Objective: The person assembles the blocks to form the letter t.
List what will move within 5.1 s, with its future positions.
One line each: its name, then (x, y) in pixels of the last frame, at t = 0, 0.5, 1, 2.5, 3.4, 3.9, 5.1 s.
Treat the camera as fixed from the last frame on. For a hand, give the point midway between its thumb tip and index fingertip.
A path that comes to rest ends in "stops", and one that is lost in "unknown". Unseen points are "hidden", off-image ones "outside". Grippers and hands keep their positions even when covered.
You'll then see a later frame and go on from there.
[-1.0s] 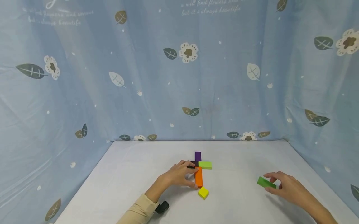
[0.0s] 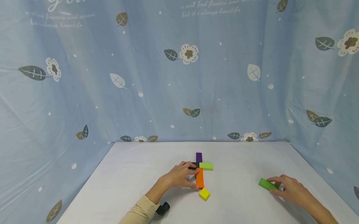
green rectangular block: (269, 185) (269, 185) (268, 185) (262, 185) (253, 189) (249, 190) (233, 194)
right hand: (270, 189) (269, 188) (270, 189) (264, 190) (254, 194) (250, 195) (233, 199)

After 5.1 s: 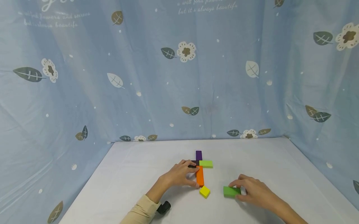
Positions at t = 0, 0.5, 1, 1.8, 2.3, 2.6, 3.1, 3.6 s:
green rectangular block: (232, 192) (226, 193) (222, 196) stops
right hand: (233, 196) (227, 198) (222, 200) (220, 201) (219, 200) (219, 201) (219, 200) (219, 196)

